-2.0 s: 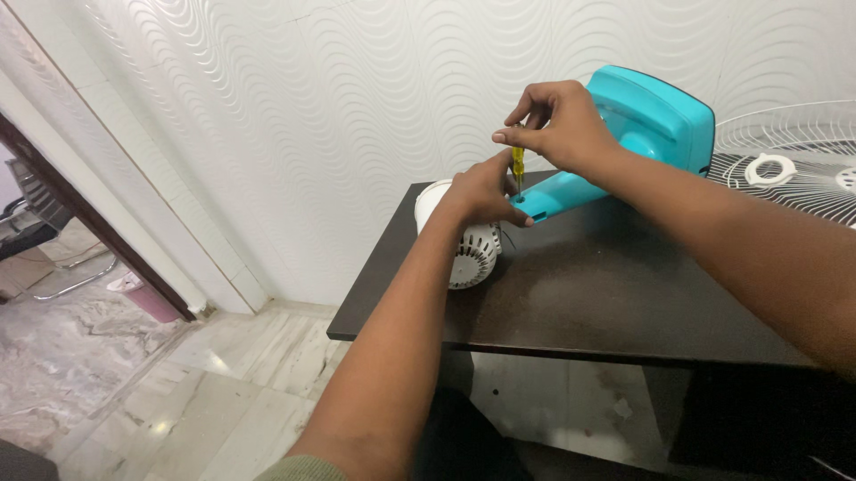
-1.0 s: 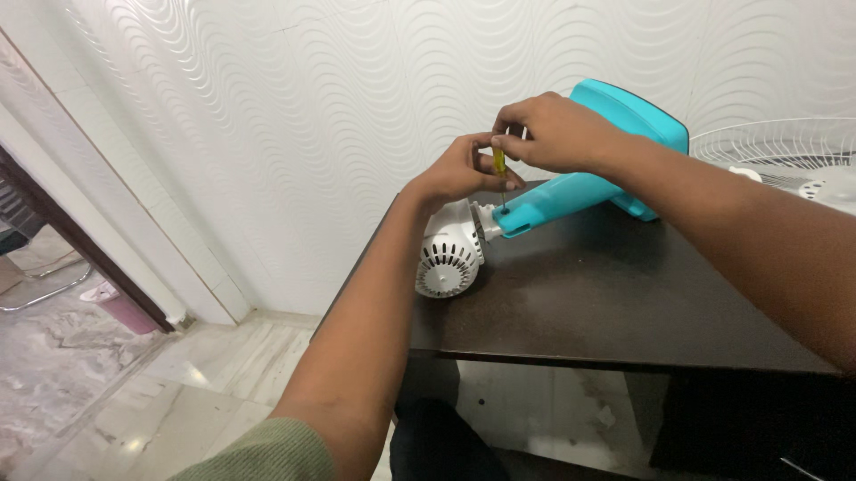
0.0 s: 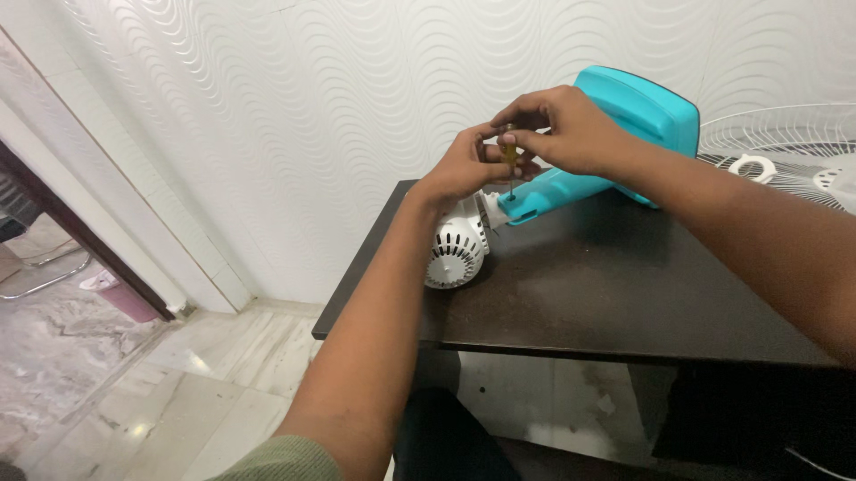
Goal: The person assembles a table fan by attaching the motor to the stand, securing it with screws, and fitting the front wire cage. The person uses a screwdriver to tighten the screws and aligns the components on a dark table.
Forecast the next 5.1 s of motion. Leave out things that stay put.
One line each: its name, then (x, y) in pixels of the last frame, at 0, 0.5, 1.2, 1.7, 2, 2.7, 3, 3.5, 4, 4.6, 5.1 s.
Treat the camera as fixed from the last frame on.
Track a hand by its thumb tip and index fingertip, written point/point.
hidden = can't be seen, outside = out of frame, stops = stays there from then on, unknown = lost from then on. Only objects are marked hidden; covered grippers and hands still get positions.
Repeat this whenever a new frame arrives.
teal fan stand with white motor: (562, 188) (562, 188) (562, 188) (562, 188) (562, 188) (586, 180) (582, 177) (579, 168) (559, 148) (554, 144) (553, 143)
yellow screwdriver: (510, 158) (515, 155) (594, 191) (630, 235) (623, 244) (606, 230) (548, 254) (533, 261) (591, 252) hidden hidden
left hand: (518, 173)/(520, 136) (521, 182)/(522, 149) (520, 181)/(524, 156) (529, 174)/(526, 159) (526, 192)/(527, 164) (527, 243)/(525, 189) (524, 229)/(523, 187) (521, 211)/(504, 186) (498, 177)/(484, 168) (496, 161)/(483, 164) (499, 161)/(485, 164)
right hand: (504, 140)/(496, 126) (501, 158)/(512, 141) (589, 171)/(603, 174) (619, 239)/(636, 231) (624, 252)/(639, 243) (597, 238)/(615, 238) (560, 259)/(563, 247) (541, 277)/(526, 252) (568, 268)/(575, 255) (501, 228)/(493, 182) (521, 221)/(501, 181)

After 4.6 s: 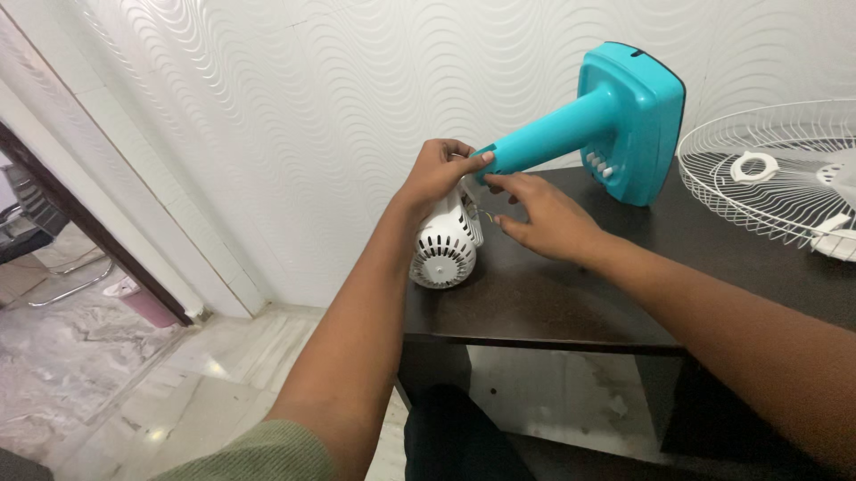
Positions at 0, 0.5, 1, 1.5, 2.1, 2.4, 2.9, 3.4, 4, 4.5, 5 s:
teal fan stand with white motor: (546, 139) (545, 139) (544, 138) (543, 141) (535, 147) (558, 172) (558, 195) (554, 186) stops
yellow screwdriver: hidden hidden hidden (617, 246) (649, 246) (657, 254) (603, 156) (511, 157) (498, 150) stops
left hand: (491, 157)/(479, 161) (493, 158)/(481, 161) (490, 158)/(479, 161) (491, 161)/(474, 159) (497, 189)/(469, 171) (510, 223)/(491, 189) (510, 240)/(506, 181) (510, 189)/(503, 149) (503, 177)/(496, 141) (501, 172)/(496, 144) (506, 164)/(495, 160)
right hand: (496, 223)/(488, 178) (516, 216)/(495, 178) (497, 211)/(493, 186) (613, 264)/(611, 256) (666, 256)/(660, 241) (660, 260)/(663, 250) (590, 156)/(594, 152) (502, 151)/(503, 146) (486, 148)/(497, 118) (485, 122)/(475, 112) (476, 132)/(488, 119)

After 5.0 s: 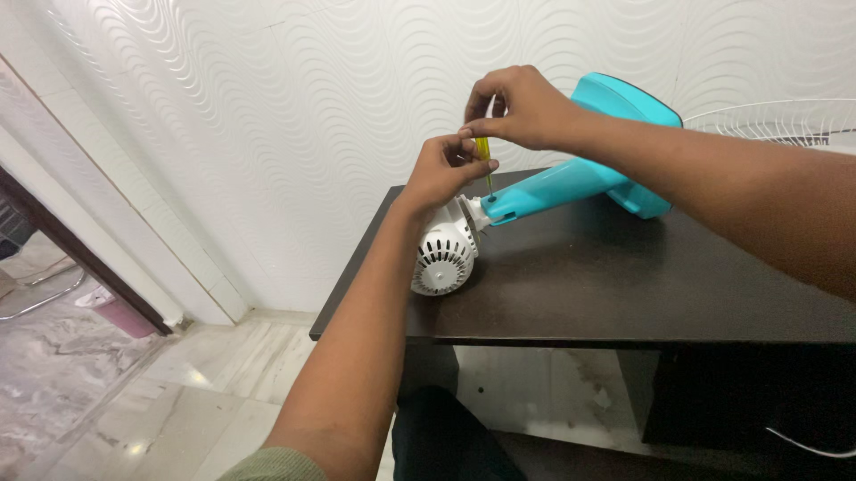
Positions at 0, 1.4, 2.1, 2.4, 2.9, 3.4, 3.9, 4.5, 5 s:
left hand: (495, 167)/(483, 162) (498, 169)/(495, 157) (506, 167)/(497, 166) (503, 175)/(504, 153) (490, 172)/(497, 150) (505, 184)/(499, 172) (495, 173)/(502, 157) (497, 176)/(498, 156) (487, 178)/(498, 160)
right hand: (464, 136)/(475, 122) (475, 137)/(500, 125) (480, 138)/(494, 128) (462, 147)/(497, 134) (491, 135)/(482, 134) (470, 144)/(498, 136) (490, 132)/(481, 126) (471, 146)/(499, 134) (490, 152)/(476, 137)

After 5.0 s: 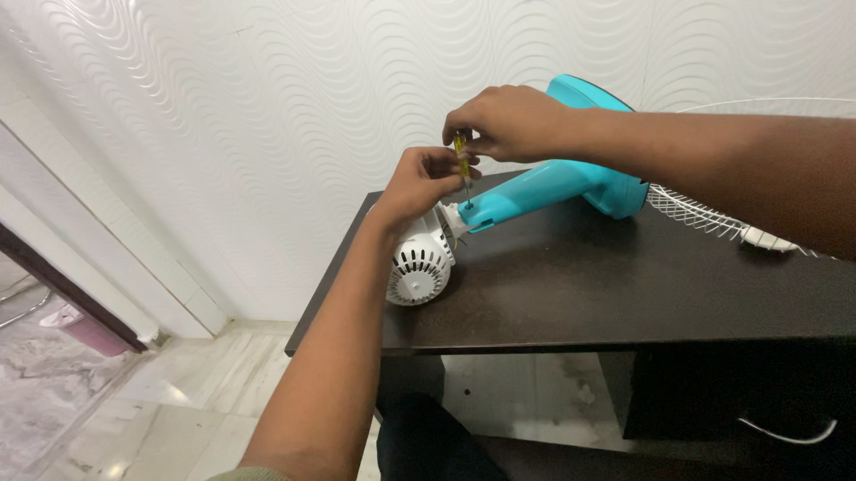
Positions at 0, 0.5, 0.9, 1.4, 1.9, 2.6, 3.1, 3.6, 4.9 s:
teal fan stand with white motor: (524, 194) (524, 194) (524, 194) (524, 194) (524, 194) (524, 194) (524, 194) (528, 190) (528, 171)
yellow screwdriver: (463, 162) (468, 171) (456, 161) (460, 168) (462, 167) (477, 173) (536, 137) (705, 81) (658, 168)
left hand: (465, 181)/(476, 162) (477, 190)/(474, 179) (472, 184)/(474, 170) (472, 188)/(476, 164) (476, 181)/(472, 155) (475, 163)/(466, 128) (396, 138)/(393, 134) (402, 200)/(372, 218) (422, 203)/(376, 177)
right hand: (467, 155)/(453, 141) (450, 152)/(479, 145) (456, 142)/(444, 131) (457, 143)/(460, 130) (442, 149)/(484, 153) (470, 149)/(496, 148) (546, 105)/(555, 106) (659, 46)/(649, 72) (616, 190)/(645, 139)

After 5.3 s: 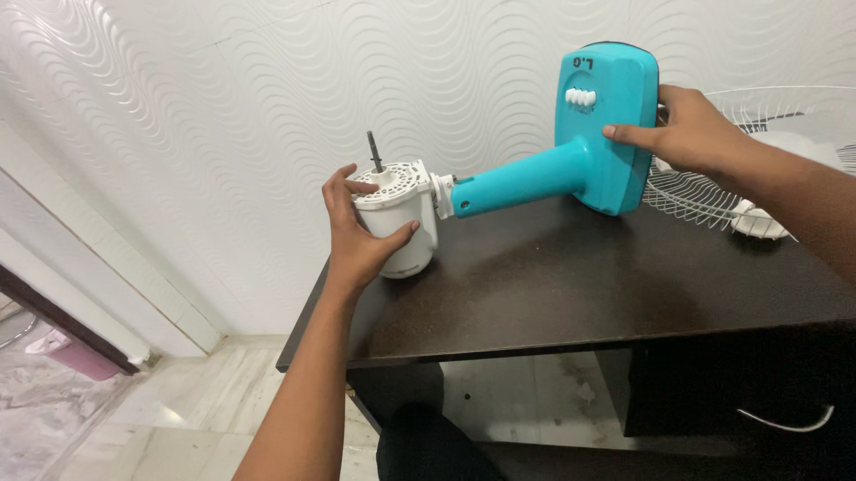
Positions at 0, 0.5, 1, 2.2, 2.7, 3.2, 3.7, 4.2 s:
yellow screwdriver: (648, 144) (670, 119) (723, 93) (594, 260) (575, 265) hidden hidden hidden
white round blade cap: (760, 223) (760, 223) (760, 223) (760, 224) (754, 165) (608, 234) stops
left hand: (418, 225)/(367, 177) (384, 160)/(345, 136) (395, 109)/(369, 97) (611, 248)/(606, 234) (570, 238)/(581, 228) (576, 237)/(587, 222) (588, 236)/(589, 223) (589, 234)/(581, 224)
right hand: (609, 138)/(636, 107) (623, 151)/(645, 112) (729, 118)/(704, 100) (753, 225)/(753, 213) (758, 168)/(747, 151) (616, 252)/(617, 236) (737, 144)/(723, 148) (676, 182)/(678, 158)

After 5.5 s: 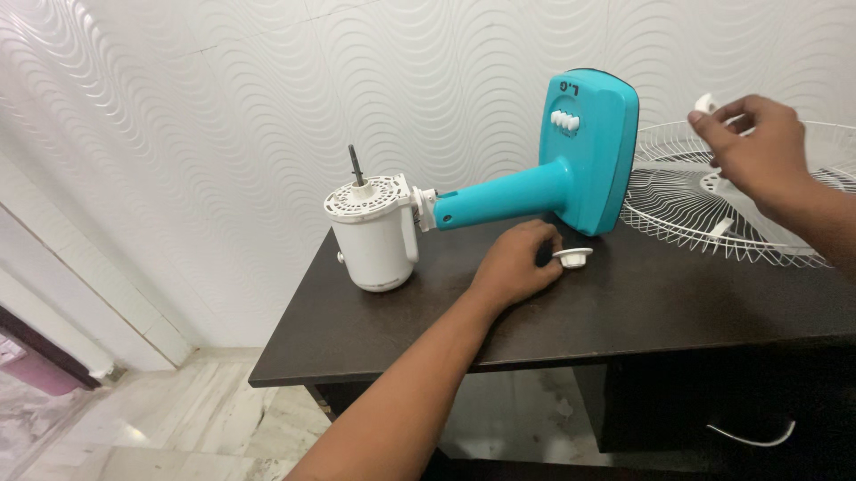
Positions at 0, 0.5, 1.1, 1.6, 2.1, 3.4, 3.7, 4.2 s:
white round blade cap: (572, 257) (535, 253) hidden hidden hidden hidden hidden (524, 262)
white plastic ring nut: (704, 106) (572, 260) (572, 261) (559, 262) (554, 260) stops
bolt with white wing knob: (720, 228) (720, 228) (718, 223) (716, 219) (724, 181) (584, 269) stops
translucent fan blade: (744, 200) (744, 200) (744, 200) (744, 200) (744, 200) (751, 183) (749, 176) hidden
left hand: (559, 263)/(554, 250) (516, 253)/(516, 245) (567, 264)/(567, 240) (558, 274)/(553, 261) (560, 270)/(550, 252) (562, 271)/(554, 248) (561, 270)/(552, 247) (531, 226)/(524, 205)
right hand: (696, 122)/(712, 128) (570, 278)/(578, 262) (705, 237)/(703, 223) (704, 233)/(713, 223) (713, 194)/(715, 184) (752, 217)/(805, 179) (746, 210)/(808, 168) (721, 80)/(741, 41)

